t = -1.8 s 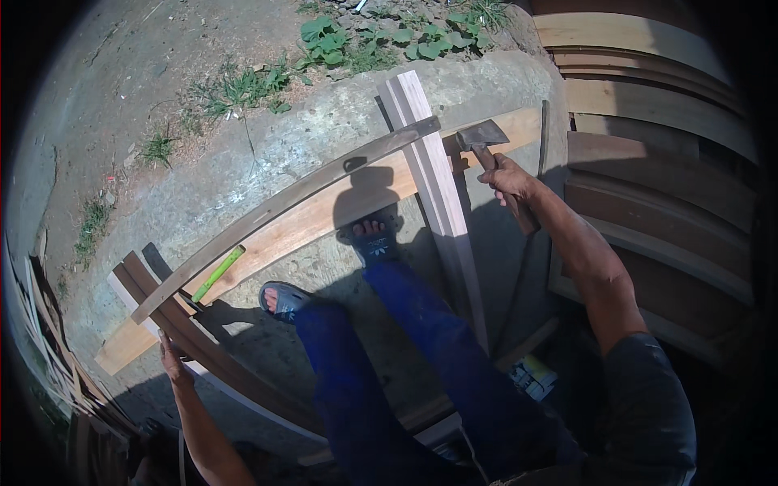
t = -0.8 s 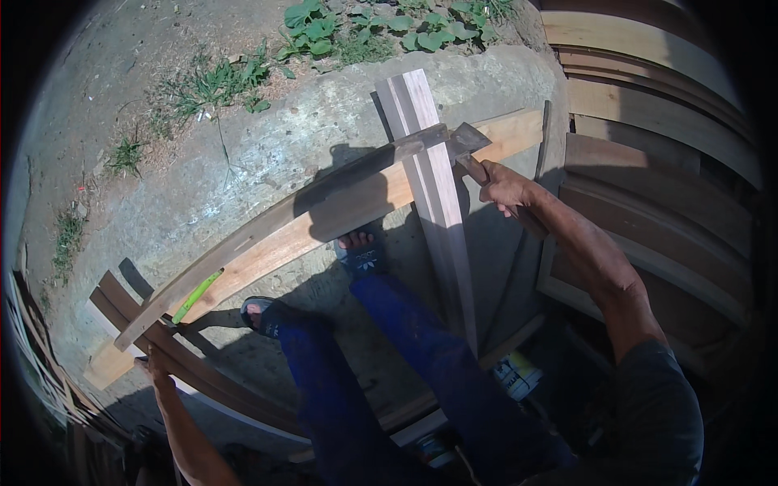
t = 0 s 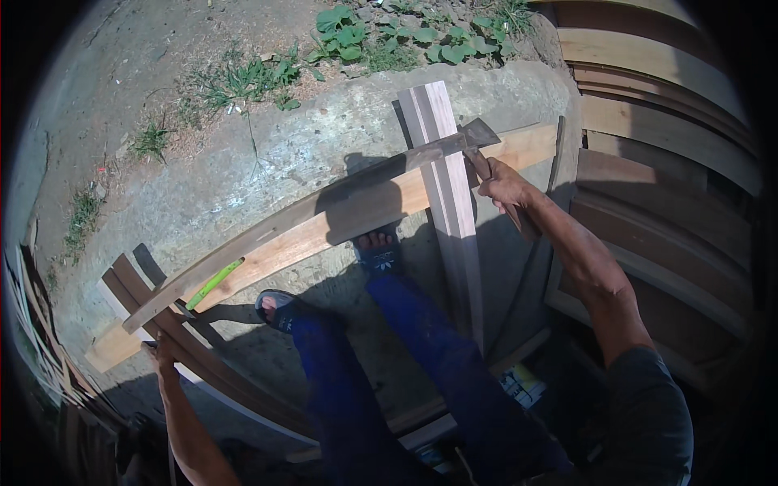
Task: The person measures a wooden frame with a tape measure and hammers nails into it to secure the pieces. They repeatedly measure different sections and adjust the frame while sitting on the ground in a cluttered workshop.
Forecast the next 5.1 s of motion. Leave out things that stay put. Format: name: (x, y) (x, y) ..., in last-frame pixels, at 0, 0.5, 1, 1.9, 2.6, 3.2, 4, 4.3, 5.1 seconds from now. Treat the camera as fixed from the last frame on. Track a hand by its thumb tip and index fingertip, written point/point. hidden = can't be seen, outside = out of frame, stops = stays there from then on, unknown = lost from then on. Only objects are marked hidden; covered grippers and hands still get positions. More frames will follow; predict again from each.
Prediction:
wooden-handled hatchet: (485, 166) (487, 178) (507, 190) hidden hidden hidden hidden (475, 184) (475, 184)
green tape measure: hidden hidden hidden hidden (441, 388) (441, 388) (356, 485) outside (354, 371)
left hand: (158, 332)/(144, 340) (156, 332)/(148, 337) (175, 333)/(152, 329) (252, 377)/(231, 372) (421, 371)/(418, 373) (420, 388)/(425, 386) (347, 468)/(333, 470) outside (345, 347)/(331, 331)
right hand: (483, 189)/(484, 177) (487, 195)/(486, 182) (496, 183)/(491, 175) (456, 166)/(480, 148) (416, 166)/(442, 133) (447, 198)/(474, 167) (446, 214)/(454, 188) (456, 226)/(475, 205) (349, 332)/(348, 319)

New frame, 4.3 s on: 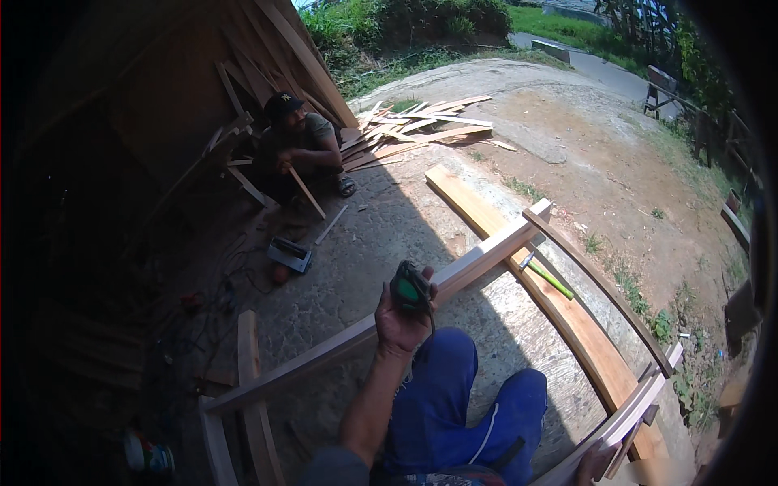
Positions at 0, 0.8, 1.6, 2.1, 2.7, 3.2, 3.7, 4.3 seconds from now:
green tape measure: (410, 289) (555, 354) (576, 258) (522, 205) (526, 209) (527, 208) (531, 205) (530, 211)
left hand: (383, 284)/(406, 265) (539, 365)/(549, 352) (572, 267)/(566, 268) (517, 213)/(512, 211) (526, 212)/(520, 210) (527, 211)/(521, 210) (530, 209)/(524, 207) (530, 215)/(525, 213)
right hand: (602, 442)/(621, 441) (554, 363)/(555, 366) (649, 346)/(655, 338) (659, 368)/(672, 364) (661, 369)/(674, 367) (661, 374)/(674, 370) (665, 365)/(675, 371) (669, 363)/(680, 355)

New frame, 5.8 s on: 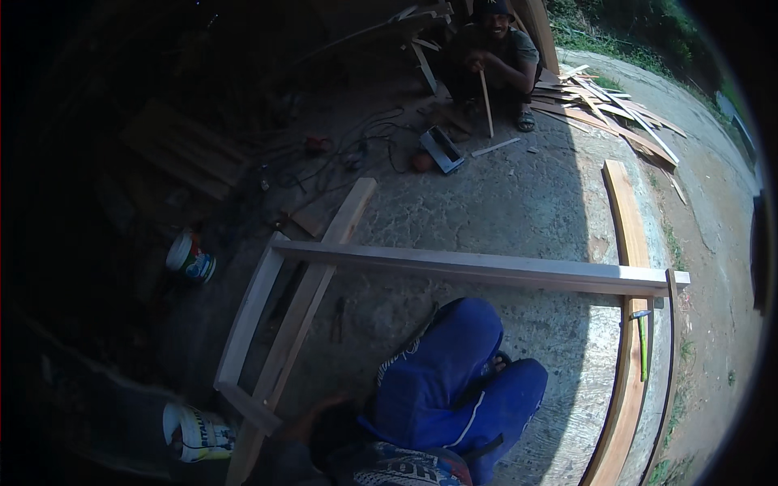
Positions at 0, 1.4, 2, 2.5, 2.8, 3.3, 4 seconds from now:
left hand: (352, 403)/(351, 395) (350, 384)/(336, 371) (296, 426)/(280, 413) (298, 429)/(294, 421) (303, 428)/(297, 427) (262, 369)/(271, 349) (155, 411)/(168, 423)
right hand: (492, 474)/(505, 467) (494, 430)/(506, 429) (507, 344)/(530, 328) (458, 339)/(469, 332) (445, 333)/(455, 330) (409, 397)/(426, 393) (282, 279)/(290, 285)

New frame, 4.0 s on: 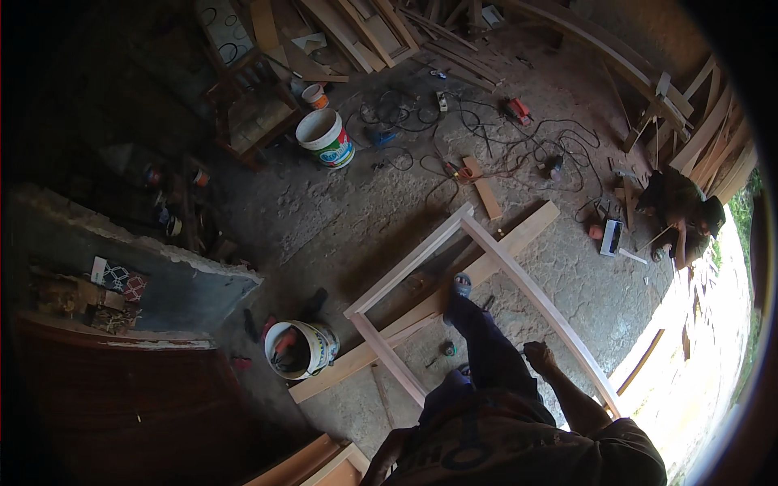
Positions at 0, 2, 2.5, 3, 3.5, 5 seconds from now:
left hand: (419, 433)/(423, 435) (342, 125)/(344, 132) (350, 109)/(347, 110) (370, 69)/(371, 71) (379, 35)/(380, 39) (398, 24)/(398, 29)
right hand: (525, 352)/(525, 355) (447, 145)/(446, 147) (429, 61)/(430, 66) outside outside (469, 1)/outside

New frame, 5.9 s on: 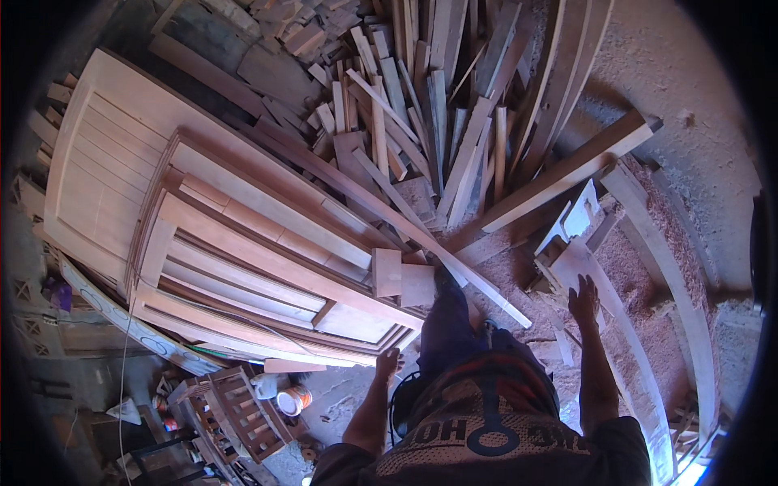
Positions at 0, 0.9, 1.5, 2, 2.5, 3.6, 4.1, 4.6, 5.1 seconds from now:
pair of long thin wooden strips: (353, 192) (366, 193) (361, 168) (305, 154) (233, 266) (233, 287) (258, 290) stops
left hand: (399, 347)/(400, 350) (381, 211)/(363, 222) (388, 201)/(376, 200) (341, 189)/(307, 184) (202, 258)/(176, 261) (269, 283)/(249, 299) (293, 284)/(270, 299) (399, 242)/(399, 244) (391, 197)/(392, 201)
right hand: (571, 292)/(581, 275) (576, 288)/(592, 267) (572, 296)/(590, 278) (565, 289)/(586, 270) (560, 281)/(580, 260) (565, 286)/(583, 264) (570, 293)/(587, 272) (579, 302)/(599, 283) unknown

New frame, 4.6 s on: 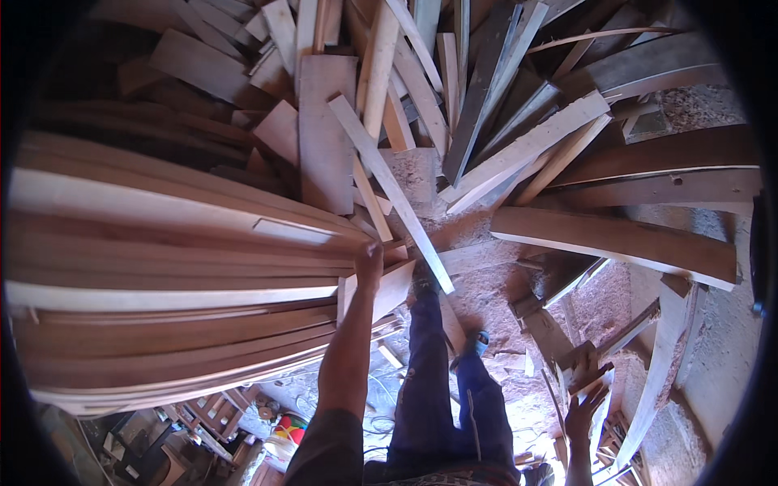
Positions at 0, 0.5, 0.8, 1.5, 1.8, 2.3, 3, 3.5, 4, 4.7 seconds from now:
pale wooden slat: (393, 192) (383, 190) (294, 256) (306, 345) stops
short orange-brown wood piece: (372, 202) (372, 202) (372, 202) (372, 202) (372, 202) (405, 211) (558, 332) (410, 439) (412, 411) (415, 360)
left hand: (377, 245)/(376, 244) (372, 170)/(372, 173) (295, 256)/(298, 260) (366, 293)/(378, 302) (394, 204)/(394, 210) (436, 235)/(434, 237) (458, 371)/(504, 377) (422, 466)/(433, 431) (382, 428)/(404, 427) (392, 383)/(390, 374)

